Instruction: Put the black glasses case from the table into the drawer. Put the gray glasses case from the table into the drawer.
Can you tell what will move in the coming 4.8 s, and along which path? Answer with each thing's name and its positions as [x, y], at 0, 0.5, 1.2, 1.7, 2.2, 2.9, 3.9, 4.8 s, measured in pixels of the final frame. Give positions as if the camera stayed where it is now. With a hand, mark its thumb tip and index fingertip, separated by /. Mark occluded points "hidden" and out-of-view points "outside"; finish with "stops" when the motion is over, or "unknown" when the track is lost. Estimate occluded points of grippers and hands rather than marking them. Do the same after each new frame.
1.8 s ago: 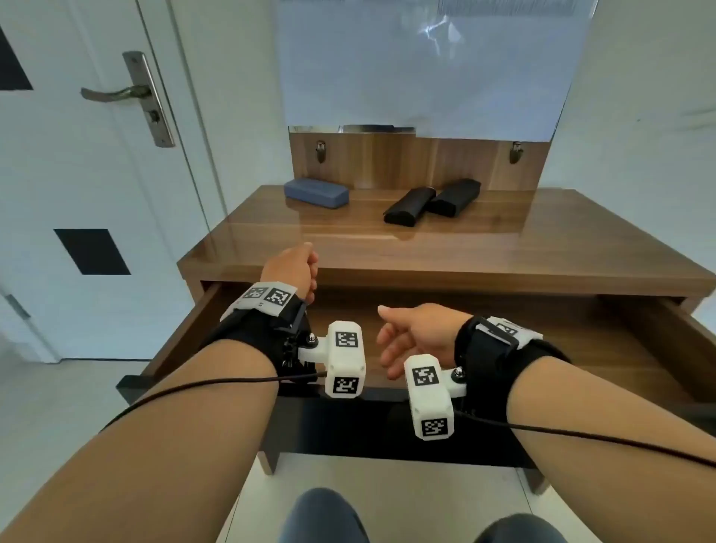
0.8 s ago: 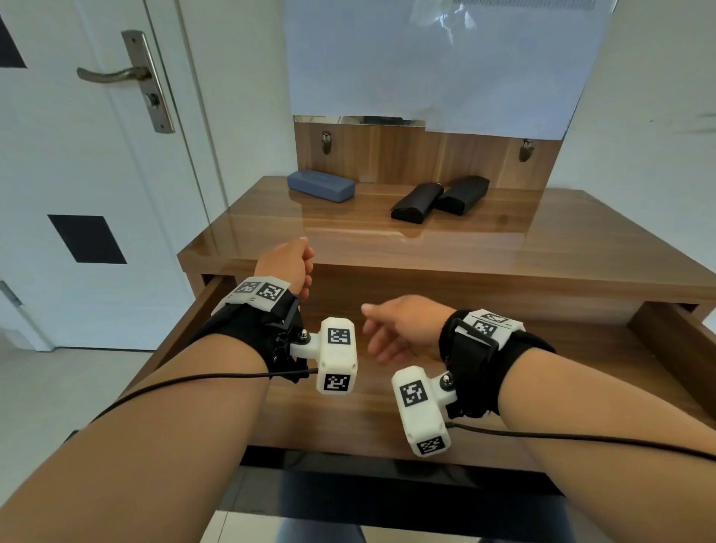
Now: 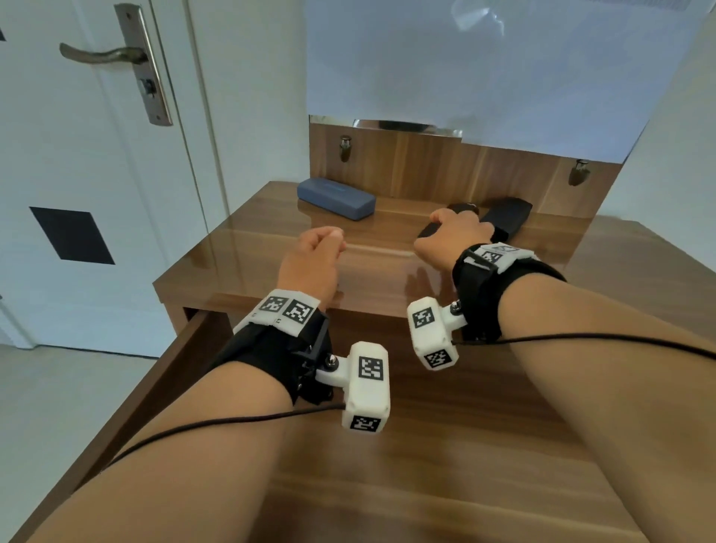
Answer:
black glasses case: [450, 219] [444, 222] [361, 256] [259, 340] [275, 380] [270, 362] hidden hidden
left hand: [338, 227]/[348, 228] [346, 235]/[354, 239] [281, 290]/[279, 276] [218, 321]/[216, 317] [242, 346]/[244, 350] [272, 350]/[255, 351] [250, 208]/[259, 213] [299, 220]/[301, 234]
right hand: [423, 242]/[434, 218] [417, 257]/[413, 254] [390, 287]/[396, 243] [310, 392]/[297, 314] [311, 417]/[295, 365] [308, 384]/[307, 345] [322, 204]/[331, 196] [333, 215]/[363, 185]

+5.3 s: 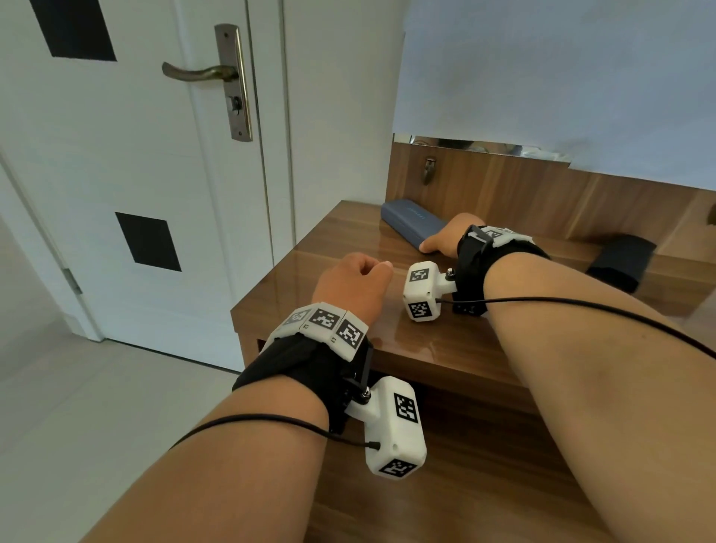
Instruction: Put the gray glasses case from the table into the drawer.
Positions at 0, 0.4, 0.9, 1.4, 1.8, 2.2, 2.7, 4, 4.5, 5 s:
blue-gray glasses case: [416, 225] [422, 236] [451, 305] [402, 374] [372, 444] [372, 460] [369, 462] [352, 494] [359, 483] [314, 436]
left hand: [388, 255]/[388, 269] [390, 259]/[390, 268] [350, 322]/[368, 322] [311, 353]/[327, 354] [308, 414]/[301, 412] [320, 421]/[300, 431] [310, 423]/[285, 431] [333, 434]/[334, 462] [340, 446]/[317, 394] [349, 399]/[351, 398]
right hand: [419, 247]/[448, 243] [427, 256]/[452, 256] [468, 329]/[491, 288] [447, 436]/[473, 366] [418, 497]/[425, 429] [424, 521]/[421, 434] [421, 517]/[412, 426] [404, 523]/[397, 480] [403, 542]/[389, 523] [433, 472]/[421, 461]

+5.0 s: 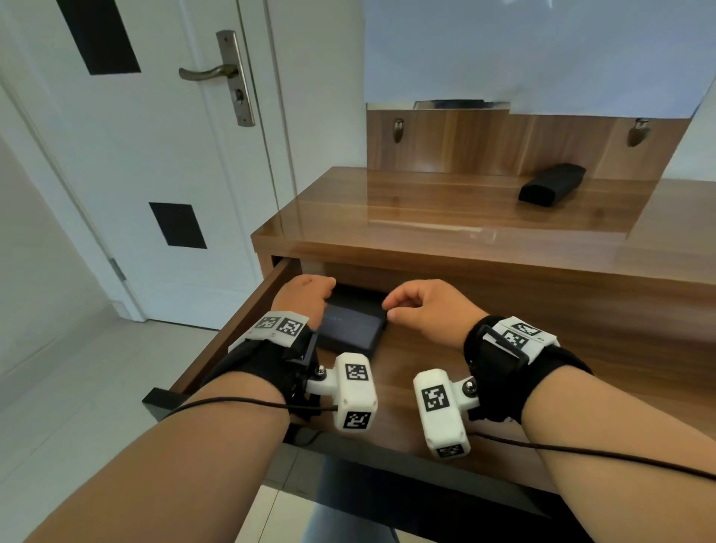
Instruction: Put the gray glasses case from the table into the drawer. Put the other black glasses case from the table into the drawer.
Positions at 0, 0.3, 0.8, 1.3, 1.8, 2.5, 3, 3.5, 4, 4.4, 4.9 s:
black glasses case: [552, 185] [552, 185] [552, 185] [557, 176] [560, 172] [516, 192] [407, 226] [350, 289] [339, 317] [345, 352] [348, 367]
left hand: [332, 275]/[336, 281] [362, 221]/[366, 228] [460, 186]/[461, 201] [445, 192]/[454, 204] [444, 191]/[453, 204] [434, 201]/[445, 205] [338, 237]/[350, 239] [279, 255]/[283, 274] [287, 262]/[288, 274] [321, 297]/[324, 309] [323, 302]/[325, 313]
right hand: [387, 311]/[381, 307] [424, 233]/[420, 231] [540, 189]/[546, 175] [507, 207]/[527, 179] [538, 198]/[548, 188] [525, 216]/[542, 190] [433, 263]/[428, 219] [386, 323]/[374, 282] [376, 355]/[360, 316] [360, 377]/[352, 332] [373, 371]/[389, 370]

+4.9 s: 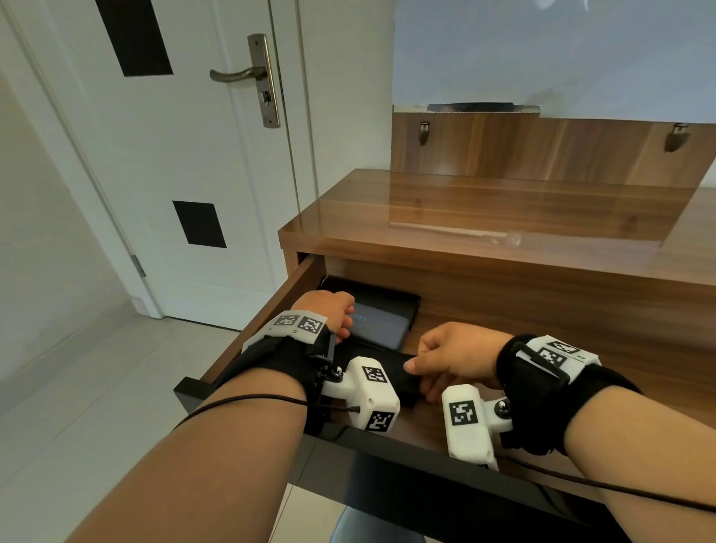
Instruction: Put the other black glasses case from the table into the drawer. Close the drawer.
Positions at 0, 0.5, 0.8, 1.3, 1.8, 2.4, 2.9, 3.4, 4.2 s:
wooden drawer with black front: [475, 392] [475, 392] [475, 392] [475, 392] [475, 392] [475, 392] [475, 392] [541, 406] [540, 351]
left hand: [351, 299]/[354, 310] [357, 298]/[358, 308] [358, 298]/[358, 309] [358, 298]/[358, 310] [360, 299]/[361, 313] [353, 283]/[356, 295] [361, 236]/[373, 253] [396, 236]/[408, 258] [389, 247]/[401, 263]
right hand: [402, 370]/[420, 370] [406, 363]/[404, 351] [402, 351]/[399, 329] [404, 342]/[405, 334] [403, 378]/[398, 390] [410, 343]/[415, 353] [450, 345]/[466, 341] [476, 507]/[457, 441] [478, 348]/[480, 270]

